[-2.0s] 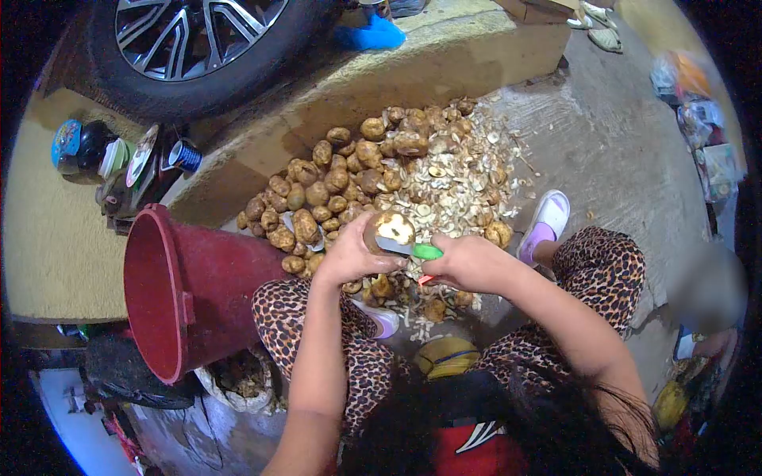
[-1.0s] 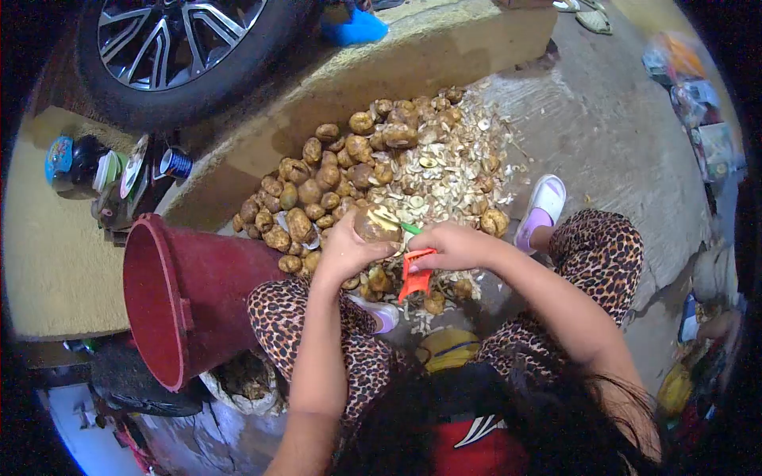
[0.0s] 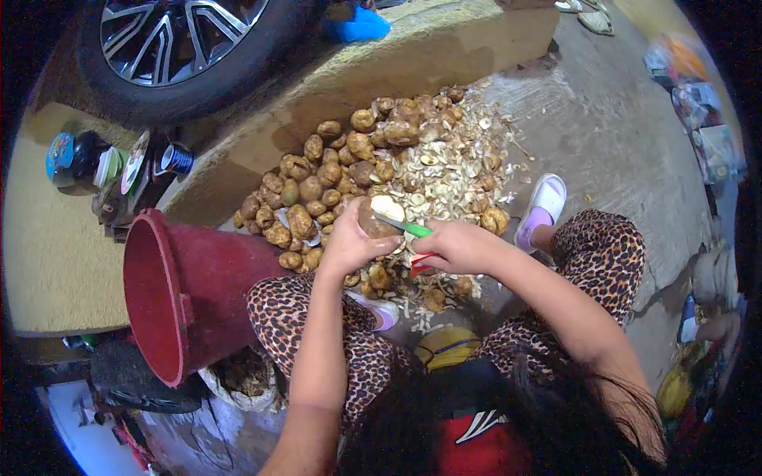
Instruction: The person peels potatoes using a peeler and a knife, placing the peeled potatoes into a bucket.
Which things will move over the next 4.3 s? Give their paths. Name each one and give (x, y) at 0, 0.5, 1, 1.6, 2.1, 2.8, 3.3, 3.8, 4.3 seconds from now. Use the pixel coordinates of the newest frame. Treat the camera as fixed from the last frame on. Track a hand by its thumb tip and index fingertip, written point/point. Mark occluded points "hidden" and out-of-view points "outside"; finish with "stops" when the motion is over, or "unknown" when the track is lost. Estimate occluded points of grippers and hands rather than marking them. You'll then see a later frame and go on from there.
large partly peeled potato: (381, 217) (385, 218) (377, 208) (413, 219) (429, 225) (428, 234) (421, 229) (414, 226) (410, 222)
green-handled knife: (408, 227) (413, 222) (446, 188) (503, 158) (492, 160) (511, 145) (504, 153) (483, 171) (490, 159)
orange plastic peeler: (420, 264) (421, 268) (430, 237) (466, 175) (467, 179) (483, 169) (475, 177) (451, 197) (460, 171)
left hand: (399, 241)/(382, 203) (398, 241)/(382, 208) (395, 233)/(377, 192) (428, 235)/(408, 204) (438, 234)/(426, 200) (434, 250)/(426, 210) (420, 241)/(418, 206) (394, 219)/(422, 203) (392, 212)/(415, 200)
right hand: (425, 264)/(430, 255) (418, 263)/(419, 254) (430, 222)/(435, 221) (479, 149)/(476, 148) (466, 162)/(467, 145) (482, 150)/(486, 134) (475, 155)/(475, 138) (453, 178)/(454, 165) (466, 149)/(469, 144)

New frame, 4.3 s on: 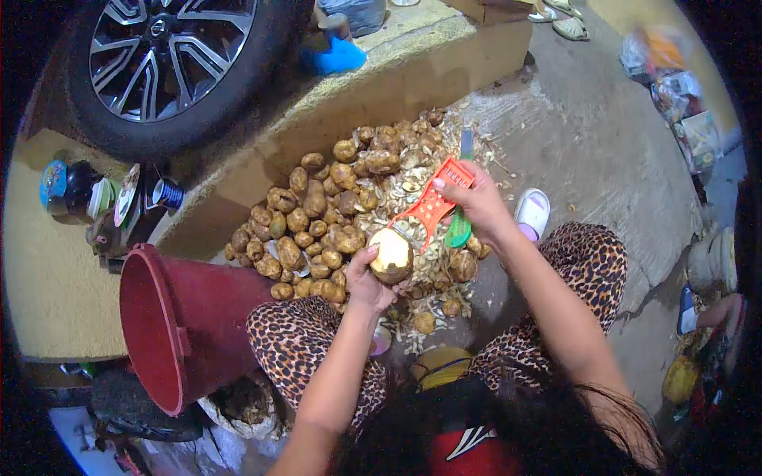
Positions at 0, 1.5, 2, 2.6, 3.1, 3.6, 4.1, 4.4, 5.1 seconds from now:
large partly peeled potato: (389, 255) (398, 270) (393, 269) (382, 247) (380, 245) (382, 246) (388, 248) (388, 247) (382, 239)
green-handled knife: (463, 188) (459, 199) (470, 198) (462, 188) (440, 200) (445, 199) (455, 192) (448, 202) (462, 192)
orange plastic peeler: (433, 202) (427, 213) (445, 190) (429, 208) (403, 227) (407, 218) (419, 209) (409, 220) (427, 198)
left hand: (371, 247)/(394, 233) (381, 237)/(397, 234) (382, 239)/(400, 240) (354, 223)/(387, 220) (353, 225)/(382, 215) (353, 224)/(384, 214) (361, 224)/(396, 224) (358, 222)/(394, 216) (352, 219)/(384, 215)
right hand: (438, 181)/(441, 175) (429, 191)/(434, 186) (445, 175)/(448, 174) (432, 186)/(439, 185) (408, 209)/(417, 202) (419, 188)/(425, 188) (427, 184)/(434, 182) (417, 199)/(422, 198) (432, 178)/(437, 179)

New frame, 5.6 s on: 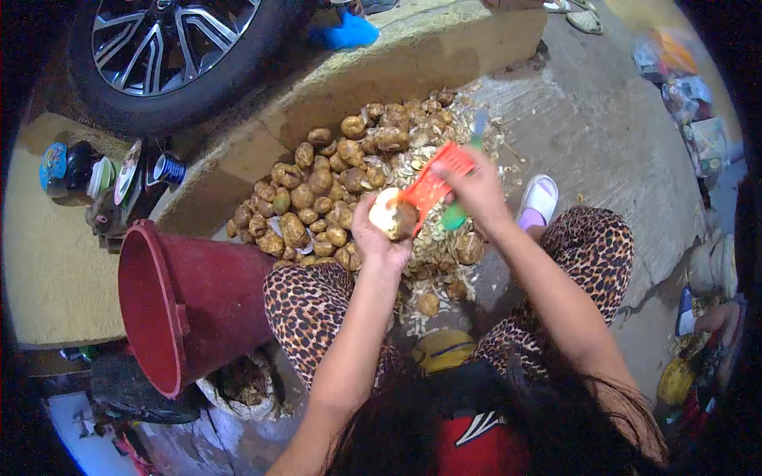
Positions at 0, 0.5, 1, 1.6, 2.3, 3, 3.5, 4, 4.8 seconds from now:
large partly peeled potato: (392, 214) (394, 216) (397, 214) (393, 209) (398, 217) (402, 220) (385, 209) (372, 210) (370, 207)
green-handled knife: (468, 169) (495, 148) (474, 164) (495, 151) (498, 158) (492, 156) (493, 147) (401, 216) (396, 207)
orange plastic peeler: (432, 184) (465, 151) (440, 174) (463, 155) (470, 143) (459, 154) (457, 161) (413, 250) (404, 241)
left hand: (367, 196)/(385, 187) (368, 200)/(389, 192) (378, 193)/(401, 187) (369, 192)/(391, 185) (375, 194)/(395, 189) (376, 196)/(399, 191) (360, 183)/(381, 182) (346, 183)/(364, 184) (345, 184)/(351, 182)
right hand: (437, 166)/(444, 166) (467, 135)/(475, 137) (449, 156)/(453, 154) (468, 135)/(471, 141) (471, 132)/(475, 133) (465, 141)/(470, 141) (462, 146)/(469, 142) (425, 249)/(420, 245) (413, 240)/(402, 235)

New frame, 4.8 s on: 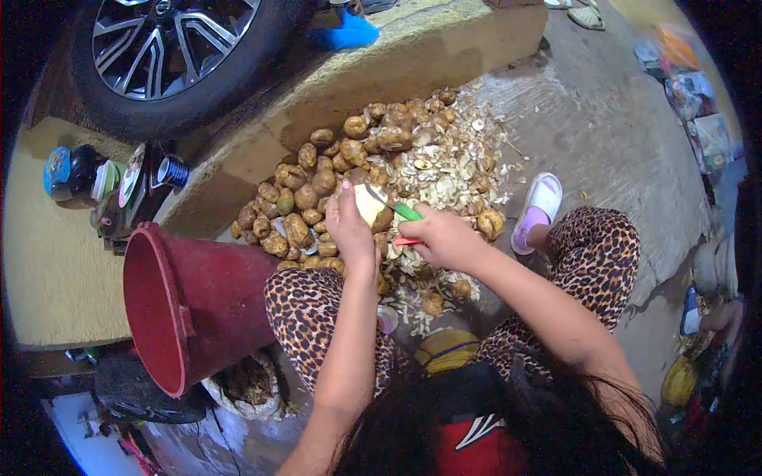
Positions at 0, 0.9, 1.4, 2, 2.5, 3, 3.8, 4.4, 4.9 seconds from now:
large partly peeled potato: (373, 208) (360, 209) (369, 207) (370, 211) (366, 200) (381, 206) (400, 204) (414, 221) (411, 214)
green-handled knife: (399, 208) (397, 216) (393, 217) (423, 198) (468, 178) (474, 175) (478, 167) (473, 159) (487, 153)
orange plastic peeler: (407, 242) (413, 256) (404, 251) (425, 236) (442, 208) (441, 163) (447, 167) (442, 191) (450, 172)
left hand: (347, 186)/(353, 183) (336, 183)/(357, 187) (339, 188)/(355, 186) (346, 186)/(368, 191) (341, 183)/(355, 182) (363, 184)/(375, 183) (412, 224)/(410, 194) (429, 250)/(410, 205) (427, 240)/(409, 195)
right hand: (416, 241)/(405, 236) (422, 257)/(421, 248) (418, 254)/(412, 246) (425, 232)/(429, 223) (442, 195)/(448, 190) (452, 139)/(446, 143) (455, 146)/(452, 145) (442, 166)/(445, 156) (454, 150)/(459, 147)

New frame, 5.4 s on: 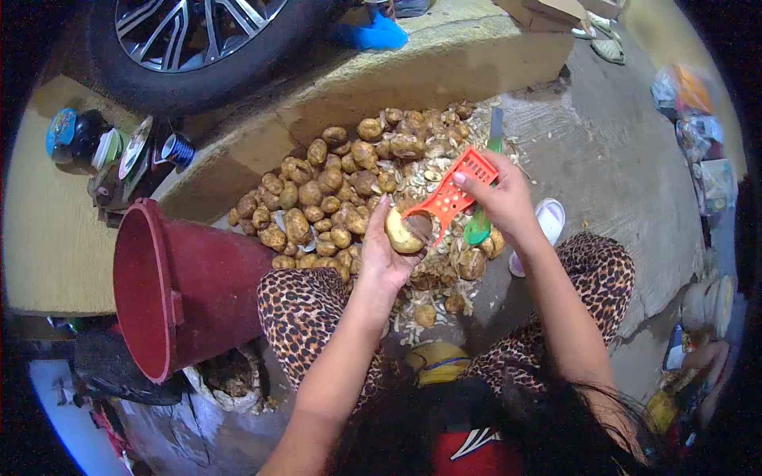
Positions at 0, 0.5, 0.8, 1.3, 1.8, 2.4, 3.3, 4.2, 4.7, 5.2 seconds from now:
large partly peeled potato: (407, 228) (407, 234) (400, 235) (408, 235) (409, 233) (404, 226) (423, 240) (404, 245) (410, 247) (403, 241)
green-handled knife: (487, 176) (469, 182) (520, 153) (485, 176) (470, 188) (511, 167) (513, 171) (503, 169) (484, 192) (477, 191)
orange plastic peeler: (451, 196) (430, 218) (480, 168) (445, 201) (436, 216) (480, 173) (480, 174) (468, 183) (450, 204) (440, 209)
left hand: (382, 199)/(409, 201) (390, 208)/(405, 207) (384, 209)/(398, 209) (390, 208)/(404, 208) (388, 203)/(404, 209) (405, 207)/(404, 204) (439, 267)/(423, 219) (393, 213)/(409, 213) (400, 212)/(417, 215) (388, 207)/(412, 209)
right hand: (458, 174)/(462, 171) (436, 204)/(447, 194) (489, 156)/(499, 150) (459, 177)/(467, 172) (443, 198)/(449, 188) (486, 158)/(493, 155) (488, 157)/(488, 153) (474, 162)/(476, 164) (457, 182)/(456, 181) (453, 180)/(455, 177)

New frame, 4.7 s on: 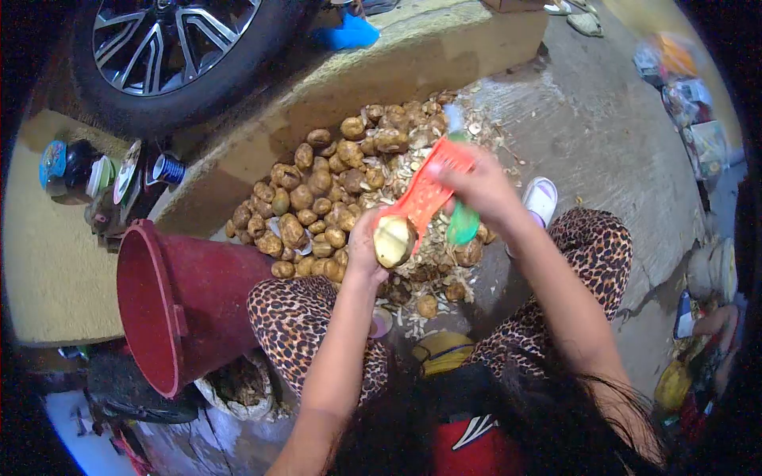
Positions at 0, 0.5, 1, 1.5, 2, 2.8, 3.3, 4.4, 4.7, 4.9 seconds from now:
large partly peeled potato: (394, 240) (387, 235) (383, 225) (385, 243) (389, 237) (388, 222) (395, 222) (394, 222) (398, 218) (400, 215)
green-handled knife: (460, 176) (453, 176) (443, 171) (518, 124) (494, 142) (465, 152) (465, 163) (459, 175) (464, 176) (466, 176)
orange plastic peeler: (426, 192) (418, 198) (408, 208) (480, 131) (457, 148) (426, 179) (428, 186) (420, 187) (426, 182) (429, 177)
left hand: (380, 206)/(398, 207) (368, 202)/(393, 202) (360, 198)/(388, 197) (369, 205)/(395, 210) (379, 207)/(397, 214) (371, 195)/(399, 199) (357, 192)/(399, 198) (373, 203)/(392, 197) (372, 200)/(393, 196) (405, 209)/(400, 190)
right hand: (430, 168)/(431, 168) (426, 167)/(430, 165) (412, 192)/(417, 180) (485, 117)/(486, 116) (465, 127)/(465, 129) (440, 154)/(447, 152) (432, 162)/(438, 164) (437, 158)/(438, 159) stops

